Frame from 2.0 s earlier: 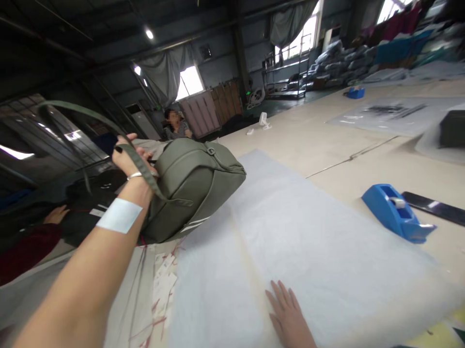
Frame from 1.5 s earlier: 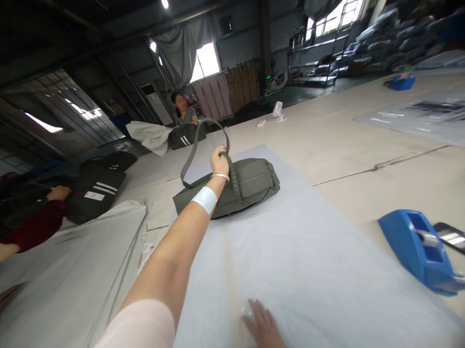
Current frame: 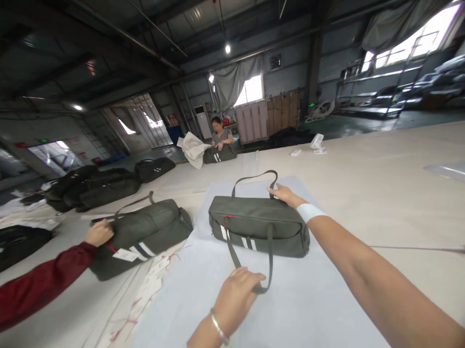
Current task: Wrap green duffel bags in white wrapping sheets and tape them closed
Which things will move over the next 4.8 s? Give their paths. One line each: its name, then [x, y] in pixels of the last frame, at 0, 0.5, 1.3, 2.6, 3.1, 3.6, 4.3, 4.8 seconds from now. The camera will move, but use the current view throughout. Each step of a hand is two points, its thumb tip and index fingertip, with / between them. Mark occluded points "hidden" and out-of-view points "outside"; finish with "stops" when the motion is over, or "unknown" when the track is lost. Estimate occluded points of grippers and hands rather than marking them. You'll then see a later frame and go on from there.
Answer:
green duffel bag with white stripes: [258, 225] [255, 221] [253, 214] [266, 215] [267, 224] [268, 222] [261, 223] [261, 223]
white translucent wrapping sheet: [258, 280] [258, 280] [258, 280] [258, 280] [258, 280] [258, 280] [258, 280] [269, 332]
left hand: [256, 290]/[266, 282] [256, 206]/[254, 212] [228, 202]/[234, 199] [213, 210]/[214, 206] [219, 218]/[220, 218] [221, 246]/[214, 236] outside unknown
right hand: [268, 187]/[272, 185] [267, 196]/[266, 193] [269, 231]/[259, 223] [309, 213]/[298, 210] unknown

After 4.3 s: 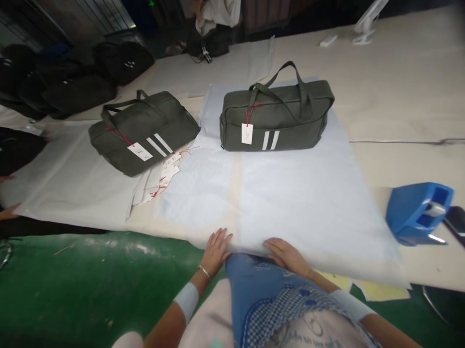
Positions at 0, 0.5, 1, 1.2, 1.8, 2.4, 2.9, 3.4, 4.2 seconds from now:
white translucent wrapping sheet: [272, 174] [271, 176] [271, 177] [271, 178] [268, 179] [265, 182] [273, 175] [285, 132] [270, 139]
right hand: [269, 256]/[263, 246] [261, 260]/[261, 258] [253, 258]/[254, 259] [250, 262]/[251, 265] [244, 258]/[235, 253] [300, 258]/[283, 242] [396, 231]/[377, 216] outside [309, 86]/[310, 88]

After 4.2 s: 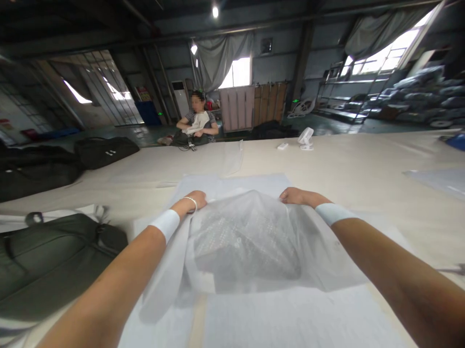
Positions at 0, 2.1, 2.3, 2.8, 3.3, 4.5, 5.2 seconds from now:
green duffel bag with white stripes: [246, 246] outside outside stops
white translucent wrapping sheet: [251, 237] outside outside outside outside hidden outside
left hand: [204, 203]/[204, 203] outside outside outside outside outside outside

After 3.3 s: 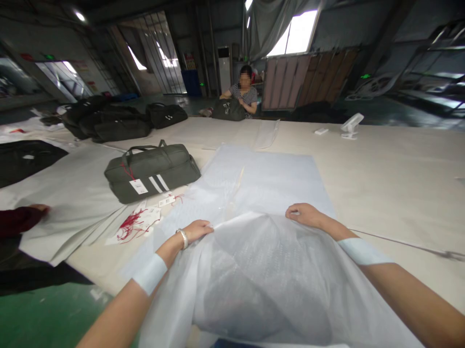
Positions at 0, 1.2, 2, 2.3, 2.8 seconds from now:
white translucent wrapping sheet: [258, 271] [242, 278] [239, 271] stops
left hand: [214, 231]/[211, 234] [204, 228]/[203, 232] [201, 211]/[202, 215] [204, 211]/[205, 215] [145, 271]/[152, 267]
right hand: [286, 214]/[285, 215] [216, 228]/[221, 232] [216, 215]/[217, 215] [215, 214]/[217, 220] [217, 212]/[219, 216]

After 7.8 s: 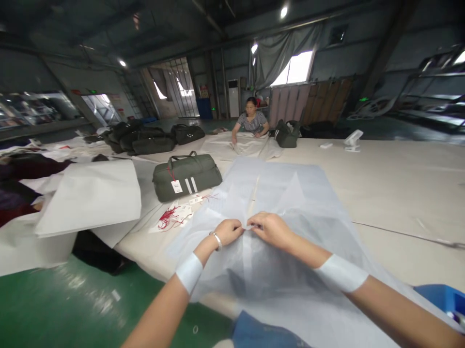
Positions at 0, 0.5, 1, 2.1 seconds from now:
white translucent wrapping sheet: [272, 246] [274, 255] [267, 262] [288, 257]
left hand: [244, 228]/[242, 236] [220, 207]/[225, 188] [178, 239]/[198, 227] [254, 266]/[260, 247]
right hand: [254, 227]/[247, 227] [254, 252]/[245, 250] [258, 258]/[246, 255] [306, 212]/[291, 206]

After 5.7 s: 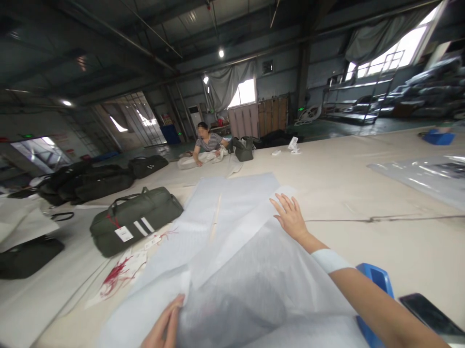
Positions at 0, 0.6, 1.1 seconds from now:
white translucent wrapping sheet: [240, 280] [241, 292] [226, 288]
left hand: [177, 315]/[182, 302] [167, 318]/[173, 304] [175, 303]/[182, 294]
right hand: [280, 214]/[272, 201] [296, 244]/[284, 241] [269, 245]/[263, 231]

